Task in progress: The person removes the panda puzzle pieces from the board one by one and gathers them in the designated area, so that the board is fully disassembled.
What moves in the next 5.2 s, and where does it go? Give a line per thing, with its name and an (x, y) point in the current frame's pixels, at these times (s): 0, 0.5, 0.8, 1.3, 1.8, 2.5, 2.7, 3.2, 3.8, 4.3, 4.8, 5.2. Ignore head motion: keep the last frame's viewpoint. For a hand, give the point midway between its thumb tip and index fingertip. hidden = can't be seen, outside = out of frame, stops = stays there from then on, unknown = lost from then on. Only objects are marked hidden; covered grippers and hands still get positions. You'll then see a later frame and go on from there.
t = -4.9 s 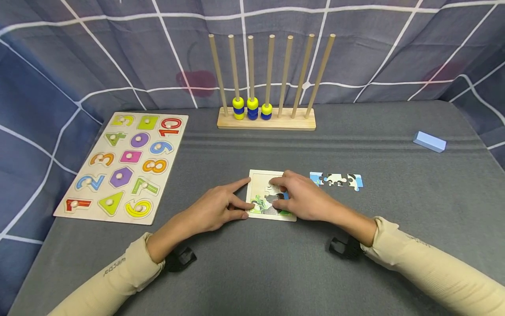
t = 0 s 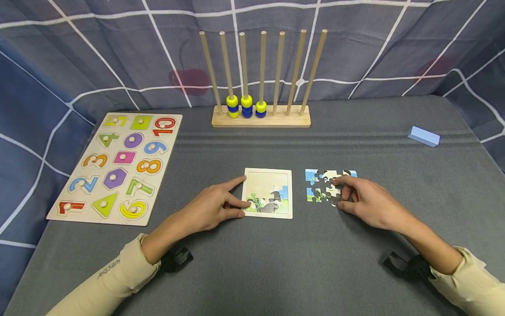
blue, black and white puzzle edge piece: (280, 194) (280, 194) (280, 194) (280, 194) (280, 194) (280, 193) (280, 193) (279, 192) (288, 190) (325, 193) (352, 196) (355, 199)
left hand: (246, 211) (246, 212) (246, 212) (246, 211) (245, 212) (245, 212) (246, 212) (246, 212) (246, 212) (246, 202) stops
right hand: (334, 195) (333, 195) (324, 193) (287, 193) (274, 195) (274, 196) (275, 196) (277, 194) (287, 192) (324, 194) (350, 197) (354, 200)

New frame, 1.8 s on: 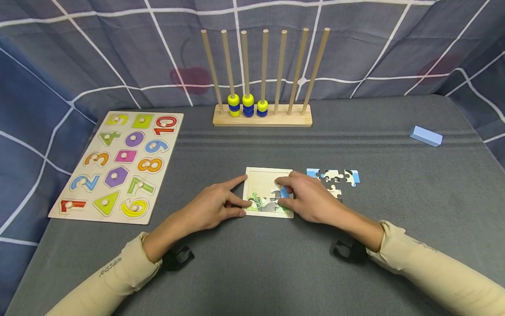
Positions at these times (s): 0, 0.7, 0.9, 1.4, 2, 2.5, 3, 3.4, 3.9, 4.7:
blue, black and white puzzle edge piece: (282, 193) (281, 192) (281, 192) (280, 192) (289, 190) (327, 192) (354, 196) stops
left hand: (247, 211) (247, 211) (247, 211) (247, 211) (247, 211) (247, 202) stops
right hand: (276, 194) (276, 196) (277, 196) (278, 193) (288, 192) (325, 193) (351, 196) (356, 200) (354, 200) (345, 195)

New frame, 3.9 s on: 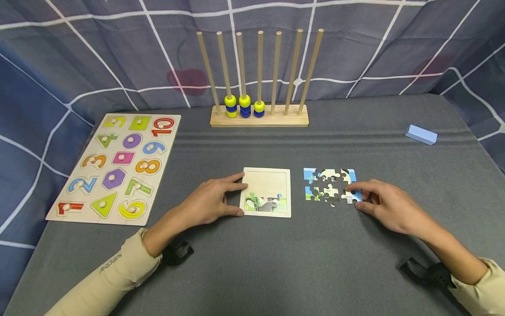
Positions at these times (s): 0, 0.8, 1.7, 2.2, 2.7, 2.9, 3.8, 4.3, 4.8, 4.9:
green bamboo puzzle corner piece: (251, 203) (251, 203) (251, 203) (251, 202) (251, 202) (251, 201) (251, 202) (266, 202) (309, 209) (312, 211)
right hand: (350, 199) (341, 193) (253, 201) (251, 206) (252, 204) (252, 203) (251, 200) (269, 199) (313, 207) (315, 209)

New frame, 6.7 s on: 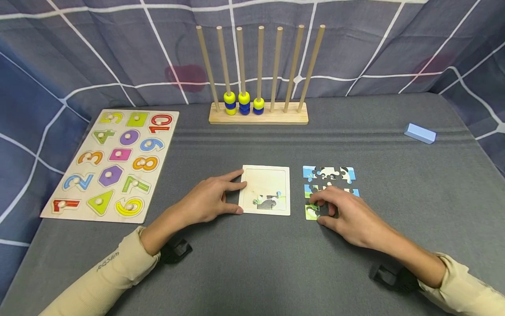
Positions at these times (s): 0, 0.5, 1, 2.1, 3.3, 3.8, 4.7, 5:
mostly black puzzle edge piece: (266, 205) (266, 205) (266, 204) (265, 204) (264, 204) (265, 204) (306, 205) (326, 213)
right hand: (313, 214) (295, 207) (269, 204) (267, 208) (268, 208) (270, 205) (312, 206) (332, 212)

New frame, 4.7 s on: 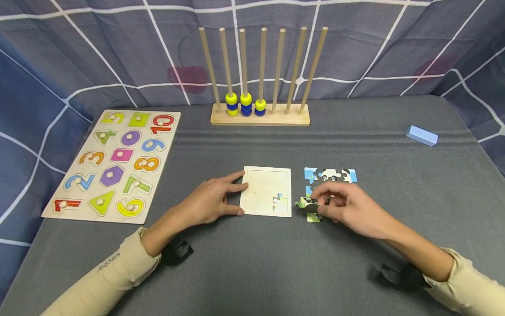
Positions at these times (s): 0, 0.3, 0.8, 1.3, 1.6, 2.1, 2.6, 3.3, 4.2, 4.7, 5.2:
mostly black puzzle edge piece: (308, 206) (328, 215) (335, 218) stops
right hand: (314, 207) (334, 214) (341, 217) (342, 216) (341, 217) (329, 215) (291, 211) (279, 208) (281, 204) stops

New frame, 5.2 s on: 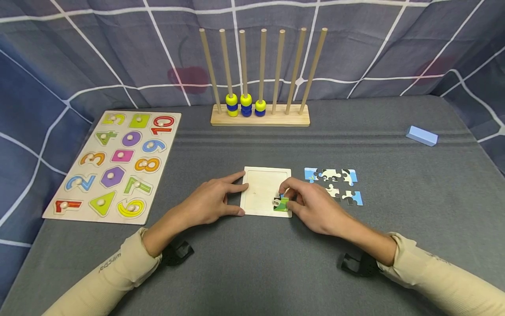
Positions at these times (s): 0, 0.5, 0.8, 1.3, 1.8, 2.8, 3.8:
green puzzle corner piece with blue tab: (281, 204) (286, 205) (305, 207) (346, 213) (359, 218) stops
right hand: (283, 201) (288, 203) (306, 205) (347, 209) (361, 215) (357, 217) (359, 213)

